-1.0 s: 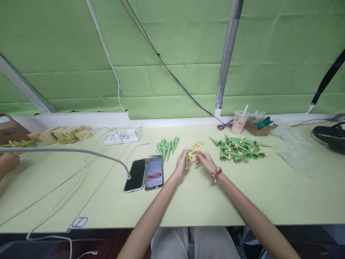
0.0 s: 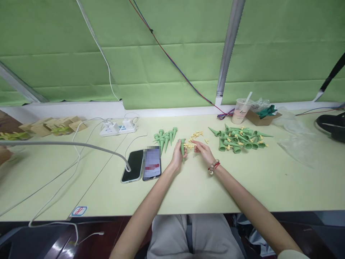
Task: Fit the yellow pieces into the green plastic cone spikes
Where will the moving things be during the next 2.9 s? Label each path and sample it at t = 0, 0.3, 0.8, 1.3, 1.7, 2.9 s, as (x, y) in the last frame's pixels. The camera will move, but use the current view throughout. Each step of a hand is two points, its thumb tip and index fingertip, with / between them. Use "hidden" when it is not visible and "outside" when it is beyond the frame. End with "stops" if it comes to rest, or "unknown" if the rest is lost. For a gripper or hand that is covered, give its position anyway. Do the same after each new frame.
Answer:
left hand: (181, 139)/(186, 140) (180, 139)/(187, 142) (184, 141)/(189, 142) (188, 143)/(191, 144) stops
right hand: (195, 142)/(190, 142) (194, 143)/(192, 141) (191, 146)/(192, 148) (193, 143)/(195, 154) (193, 143)/(196, 153) (193, 144)/(193, 153)

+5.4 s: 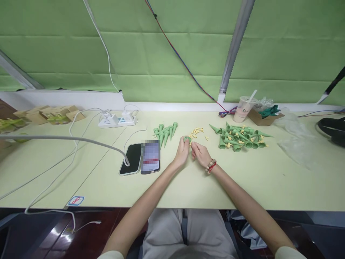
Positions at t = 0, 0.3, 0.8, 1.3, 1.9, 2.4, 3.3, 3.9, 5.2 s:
green plastic cone spike: (187, 140) (191, 142) (188, 141) (191, 142) (196, 138) (242, 132) hidden hidden hidden
green plastic cone spike: (174, 128) (174, 128) (174, 128) (174, 128) (174, 128) (174, 128) (178, 136) (180, 137) (183, 141)
yellow plastic cross piece: hidden hidden hidden hidden hidden hidden hidden (190, 145) (197, 138)
left hand: (188, 139)/(190, 140) (192, 142)/(193, 139) (190, 142)/(191, 139) (193, 144)/(194, 138) (189, 143)/(184, 131) (181, 141)/(179, 140) (174, 141)/(178, 138) (189, 141)/(182, 132) (190, 139)/(184, 137)
right hand: (191, 142)/(194, 152) (193, 140)/(195, 152) (192, 145)/(195, 154) (192, 144)/(193, 152) (202, 138)/(201, 132) (241, 134)/(238, 126) (194, 147)/(190, 143) (193, 146)/(191, 144) (197, 138)/(195, 135)

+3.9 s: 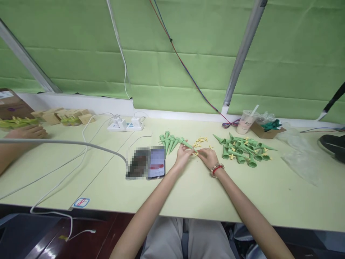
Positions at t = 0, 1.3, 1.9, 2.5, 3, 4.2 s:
green plastic cone spike: (186, 144) (190, 148) (190, 153) (190, 155) (190, 155) (191, 153)
yellow plastic cross piece: (196, 153) (203, 146) (196, 150) (196, 152) (195, 154) (193, 157)
left hand: (195, 148)/(189, 140) (197, 147)/(191, 144) (188, 140)/(190, 146) (190, 142)/(192, 147) (188, 143)/(193, 148) (188, 149)/(192, 151)
right hand: (198, 154)/(197, 152) (204, 146)/(201, 143) (198, 150)/(197, 149) (196, 153)/(195, 151) (195, 154)/(195, 152) (195, 156)/(194, 163)

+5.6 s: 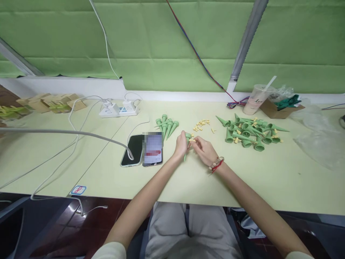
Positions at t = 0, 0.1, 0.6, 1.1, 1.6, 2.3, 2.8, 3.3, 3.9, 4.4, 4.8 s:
green plastic cone spike: (188, 140) (188, 140) (190, 141) (190, 140) (190, 140) (190, 140) (193, 138) (186, 136) (179, 134) stops
yellow plastic cross piece: (192, 140) (191, 141) (192, 145) (192, 144) (191, 141) (192, 144) (192, 143) (192, 143) (183, 135) stops
right hand: (191, 141)/(191, 146) (190, 144)/(190, 146) (193, 141)/(195, 152) (192, 139)/(196, 152) (192, 141)/(193, 149) (191, 144)/(193, 150) (193, 139)/(201, 149) (191, 145)/(192, 152) (208, 132)/(206, 130) (198, 131)/(193, 128) (192, 135)/(192, 135)

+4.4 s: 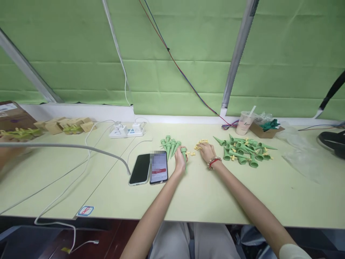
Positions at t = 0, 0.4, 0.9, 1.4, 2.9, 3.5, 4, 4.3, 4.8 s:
green plastic cone spike: (184, 154) (185, 154) (191, 159) (190, 160) (195, 157) stops
yellow plastic cross piece: (188, 154) (189, 154) (193, 155) (193, 157) (198, 160) stops
small yellow plastic piece: hidden (195, 153) (201, 149) (201, 153) (200, 160) stops
left hand: (180, 146)/(185, 149) (182, 147)/(187, 150) (187, 149)/(190, 151) (186, 149)/(190, 152) (192, 151)/(195, 154) (192, 151)/(195, 157) stops
right hand: (201, 149)/(196, 147) (195, 153)/(195, 153) (203, 150)/(200, 151) (202, 154)/(200, 151) (200, 154)/(201, 169) (198, 156)/(201, 165) stops

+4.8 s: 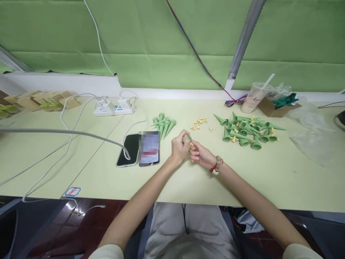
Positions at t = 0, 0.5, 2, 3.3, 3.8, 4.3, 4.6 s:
right hand: (190, 138)/(195, 150) (190, 142)/(193, 151) (190, 141)/(195, 153) (187, 146)/(189, 148) (189, 138)/(194, 152) (190, 141)/(193, 151) (190, 138)/(189, 148)

